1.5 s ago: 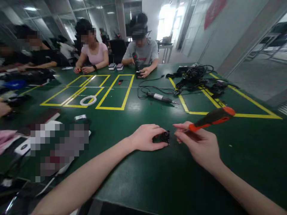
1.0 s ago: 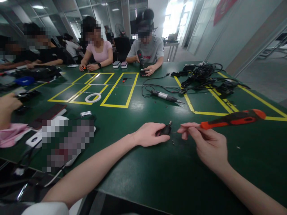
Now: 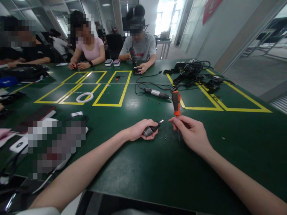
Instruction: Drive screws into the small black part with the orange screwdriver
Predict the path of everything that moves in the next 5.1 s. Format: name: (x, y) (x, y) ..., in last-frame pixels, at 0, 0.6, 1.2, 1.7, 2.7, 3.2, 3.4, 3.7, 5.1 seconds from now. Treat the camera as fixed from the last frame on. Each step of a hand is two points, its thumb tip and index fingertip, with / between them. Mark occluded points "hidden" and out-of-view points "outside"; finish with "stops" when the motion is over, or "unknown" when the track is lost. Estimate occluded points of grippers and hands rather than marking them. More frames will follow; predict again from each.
orange and black screwdriver: (177, 109) (163, 118) (161, 118) (159, 120) (162, 120) (163, 120) (162, 120) (158, 117) (156, 115)
black connector body: (151, 130) (150, 124) (148, 121) (146, 115) (155, 119) (220, 129) (239, 132) outside outside
left hand: (159, 124)/(155, 135) (159, 125)/(147, 130) (157, 119)/(149, 122) (146, 102)/(141, 112) (151, 107)/(152, 114) (151, 118)/(157, 114) (152, 121)/(158, 119) (149, 119)/(154, 116) (148, 117)/(152, 116)
right hand: (172, 119)/(172, 128) (166, 122)/(166, 128) (165, 122)/(165, 126) (165, 123)/(165, 125) (149, 127)/(150, 115) (212, 134)/(210, 128) unknown

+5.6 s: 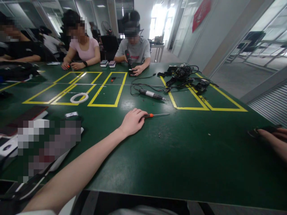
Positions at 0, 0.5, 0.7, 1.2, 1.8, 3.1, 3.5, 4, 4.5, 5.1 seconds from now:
tiny screw: hidden hidden hidden (159, 134) (158, 131) (219, 126) (251, 121) (256, 126) hidden hidden

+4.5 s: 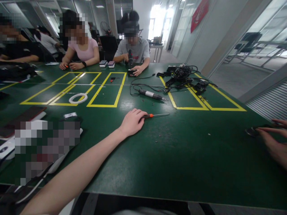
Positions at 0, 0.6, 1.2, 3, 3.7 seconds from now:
right hand: (257, 130)/(260, 132) (257, 130)/(261, 131) (260, 130)/(269, 135) (246, 128)/(276, 130) (253, 130)/(258, 132)

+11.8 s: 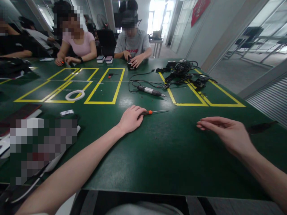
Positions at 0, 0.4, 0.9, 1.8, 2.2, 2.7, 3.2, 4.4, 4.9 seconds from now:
black connector body: (258, 128) (258, 128) (257, 129) (255, 129) (254, 128) (254, 128) (252, 130) (258, 132) (258, 132)
tiny screw: (197, 123) (246, 125) (257, 126) hidden hidden hidden hidden hidden hidden
right hand: (198, 123)/(199, 121) (246, 126)/(248, 126) (258, 126)/(260, 127) (255, 129)/(260, 129) (254, 130)/(257, 129) (254, 131)/(260, 135) (244, 124)/(281, 125) (237, 118)/(243, 113) (155, 139)/(156, 140)

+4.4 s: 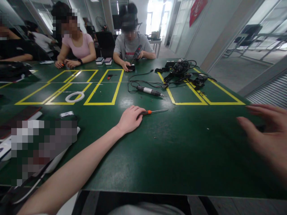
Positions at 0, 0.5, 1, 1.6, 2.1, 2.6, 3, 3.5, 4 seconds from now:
black connector body: (260, 128) (260, 128) (260, 128) (260, 128) (260, 128) (260, 128) (260, 128) (253, 131) (256, 131)
tiny screw: (155, 137) (155, 139) (156, 138) (156, 140) (188, 129) outside (261, 127) (257, 128) hidden
right hand: (237, 116)/(242, 110) (154, 139)/(156, 140) (160, 135)/(159, 138) (155, 139)/(157, 143) (186, 128)/(189, 128) outside (262, 126)/(267, 134) (257, 129)/(263, 136) (256, 131)/(264, 136)

